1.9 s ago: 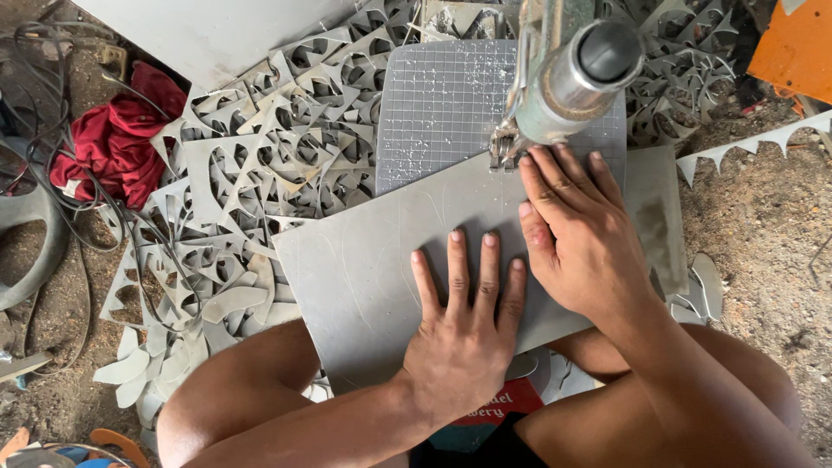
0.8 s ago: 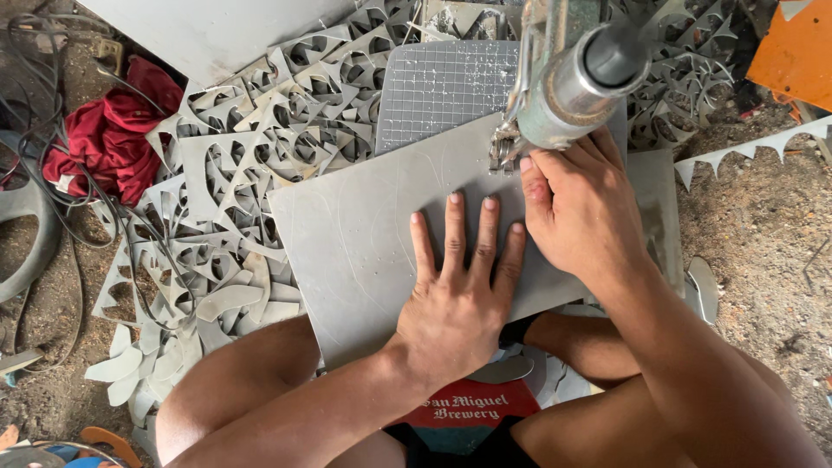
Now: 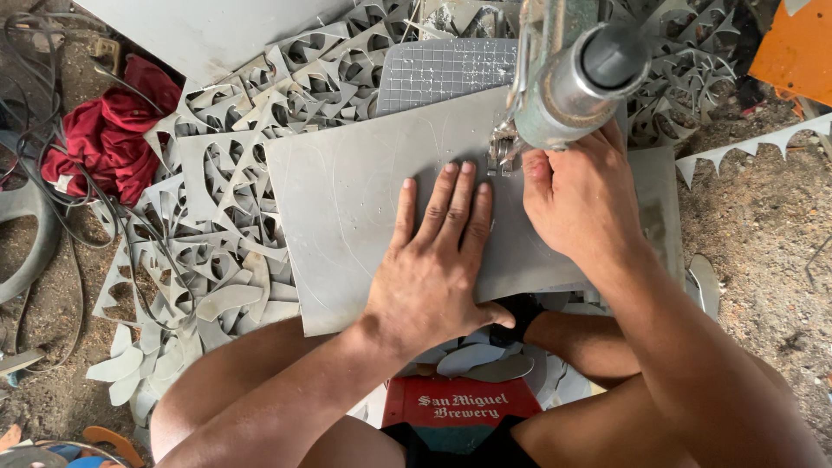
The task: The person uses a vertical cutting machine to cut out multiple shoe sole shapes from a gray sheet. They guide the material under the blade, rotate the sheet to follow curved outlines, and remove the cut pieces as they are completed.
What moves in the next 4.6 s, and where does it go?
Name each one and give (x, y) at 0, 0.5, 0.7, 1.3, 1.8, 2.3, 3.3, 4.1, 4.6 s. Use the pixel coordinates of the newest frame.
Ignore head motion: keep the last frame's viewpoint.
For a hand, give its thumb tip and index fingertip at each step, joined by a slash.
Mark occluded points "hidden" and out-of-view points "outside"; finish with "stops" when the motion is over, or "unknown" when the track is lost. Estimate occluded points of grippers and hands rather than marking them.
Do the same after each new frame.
large gray sheet: (439, 208) (443, 182) (443, 175) (441, 152) (442, 131) (445, 106) (475, 57) (484, 66) (507, 74)
left hand: (509, 324)/(479, 187) (487, 307)/(467, 160) (486, 286)/(468, 151) (482, 263)/(470, 130) (472, 243)/(473, 112) (468, 223)/(456, 116) (472, 191)/(439, 88) (482, 213)/(442, 141) (472, 180)/(452, 111)
right hand: (536, 156)/(530, 147) (542, 225)/(541, 170) (542, 215)/(542, 161) (543, 196)/(544, 141) (544, 184)/(543, 130) (541, 170)/(535, 130) (541, 166)/(551, 124) (545, 210)/(544, 141) (529, 208)/(538, 148)

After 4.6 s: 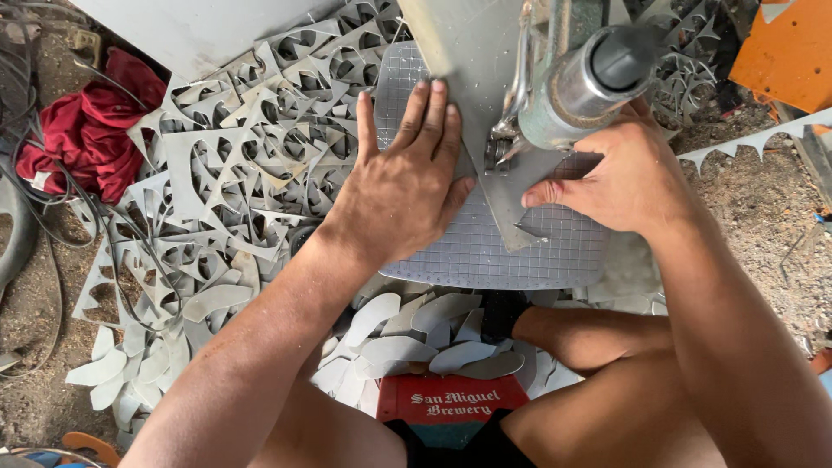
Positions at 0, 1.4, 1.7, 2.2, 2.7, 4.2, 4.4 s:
large gray sheet: (501, 72) (623, 104) (653, 138) (646, 131) (654, 124) (390, 122) (390, 157)
left hand: (466, 177)/(446, 107) (470, 239)/(454, 174) (483, 241)/(453, 174) (491, 227)/(456, 155) (484, 207)/(454, 136) (440, 286)/(449, 266) (459, 278)/(452, 168)
right hand: (522, 204)/(531, 145) (533, 200)/(567, 132) (516, 211)/(581, 138) (515, 194)/(574, 123) (514, 177)/(574, 110) (501, 233)/(509, 226) (524, 275)/(547, 232)

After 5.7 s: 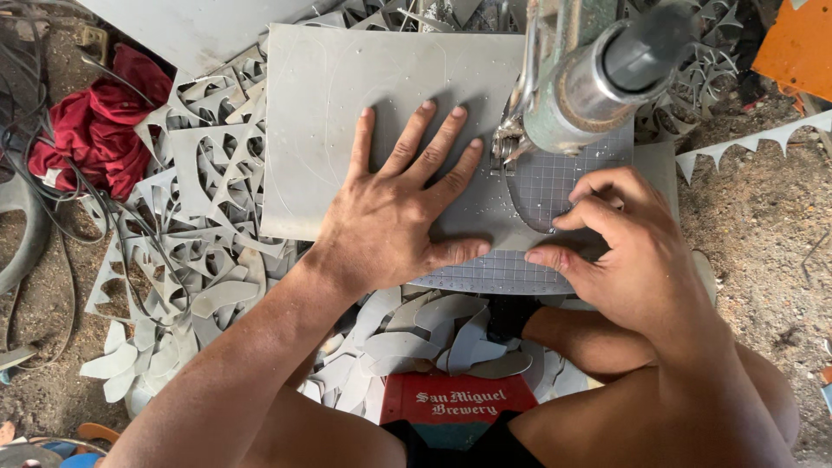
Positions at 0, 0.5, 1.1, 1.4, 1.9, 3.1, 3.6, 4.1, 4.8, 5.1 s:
large gray sheet: (397, 137) (397, 137) (397, 127) (396, 115) (391, 105) (363, 178) (376, 180) (379, 183) (402, 228) (412, 233)
left hand: (490, 256)/(474, 148) (494, 263)/(478, 158) (497, 250)/(478, 138) (498, 240)/(480, 122) (502, 224)/(478, 105) (541, 199)/(459, 102) (445, 311)/(432, 265) (463, 307)/(448, 259) (547, 370)/(539, 313) (359, 284)/(298, 255)
right hand: (529, 258)/(562, 224) (534, 269)/(563, 237) (535, 249)/(561, 215) (532, 240)/(561, 203) (538, 217)/(557, 187) (577, 102)/(601, 92) (529, 197)/(536, 156) (530, 177)/(535, 149) (549, 202)/(568, 165) (612, 258)/(643, 290)

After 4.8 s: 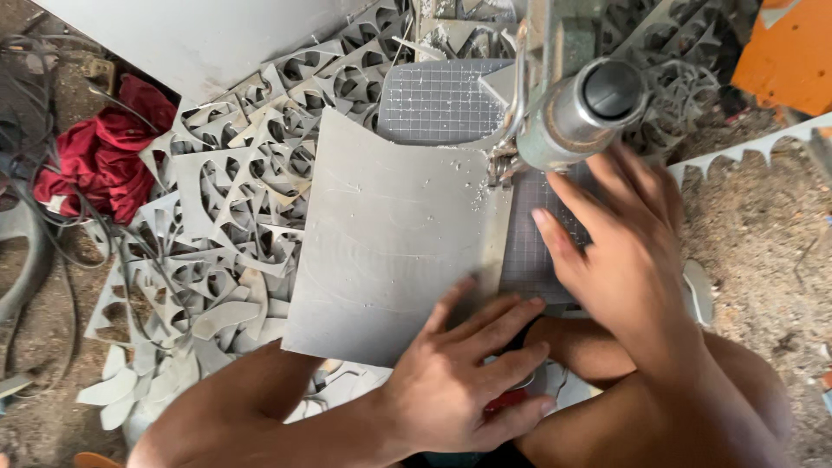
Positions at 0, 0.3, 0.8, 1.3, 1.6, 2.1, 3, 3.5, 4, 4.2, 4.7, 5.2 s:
large gray sheet: (403, 247) (413, 251) (487, 292) (530, 277) (532, 270) (534, 259) (543, 240) (545, 226) (546, 208) (548, 200) (547, 185) (540, 177)
left hand: (548, 382)/(538, 327) (362, 302)/(302, 275) (411, 351)/(362, 352) (459, 298)/(435, 222) (463, 288)/(443, 208) (467, 271)/(446, 195) (469, 248)/(451, 172) (465, 227)/(451, 157) (481, 221)/(443, 149) (505, 230)/(438, 150) (529, 225)/(437, 143) (473, 223)/(434, 155)
right hand: (543, 219)/(559, 184) (606, 271)/(638, 302) (589, 299)/(588, 309) (633, 239)/(654, 230) (634, 229)/(658, 227) (638, 211)/(662, 201) (642, 194)/(666, 185) (642, 175)/(664, 167) (626, 126)/(646, 122) (624, 98)/(642, 95) (605, 60)/(616, 69) (569, 190)/(594, 136)

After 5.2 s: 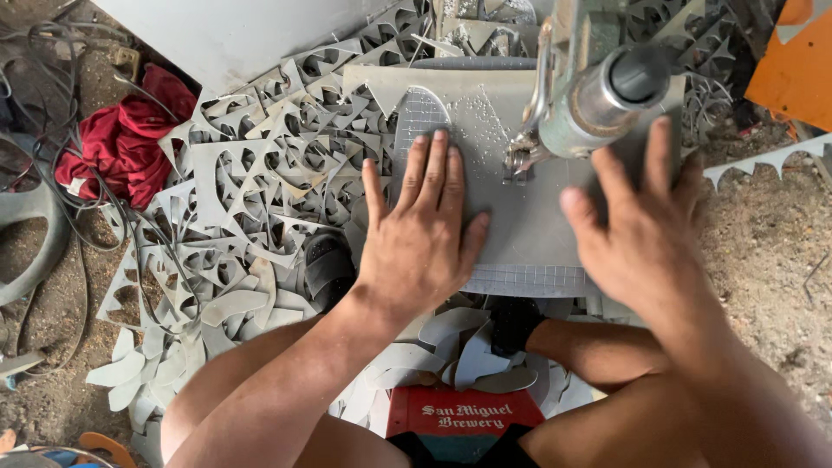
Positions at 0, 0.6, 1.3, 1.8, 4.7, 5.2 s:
large gray sheet: (553, 172) (549, 159) (545, 139) (530, 120) (427, 92) (385, 122)
left hand: (484, 213)/(450, 146) (470, 188)/(449, 135) (467, 167)/(446, 115) (465, 164)/(438, 110) (501, 222)/(505, 142) (517, 212)/(482, 142)
right hand: (581, 186)/(606, 134) (572, 175)/(594, 126) (587, 156)/(602, 115) (577, 139)/(642, 44) unknown

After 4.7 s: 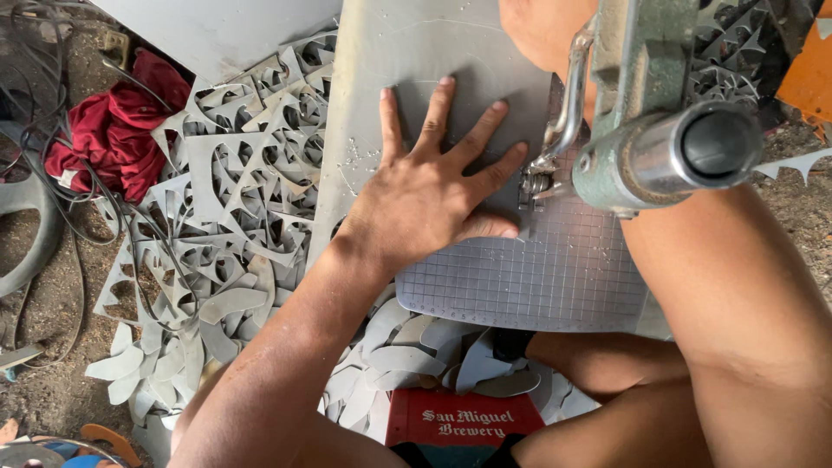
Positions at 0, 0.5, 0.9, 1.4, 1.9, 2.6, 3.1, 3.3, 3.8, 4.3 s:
large gray sheet: (435, 97) (389, 129) (381, 163) (372, 180) (375, 168) (371, 153) (392, 90) (391, 58) (388, 63) (481, 39)
gray sole-shaped cutout: hidden hidden hidden hidden hidden hidden (476, 145) (461, 129) (399, 273) (469, 348)
left hand: (513, 243)/(519, 156) (530, 232)/(494, 155) (492, 251)/(470, 179) (473, 266)/(481, 214) (476, 252)/(481, 195) (480, 232)/(482, 177) (497, 178)/(476, 98) (478, 154)/(479, 97) (376, 255)/(379, 269) (407, 200)/(367, 141)

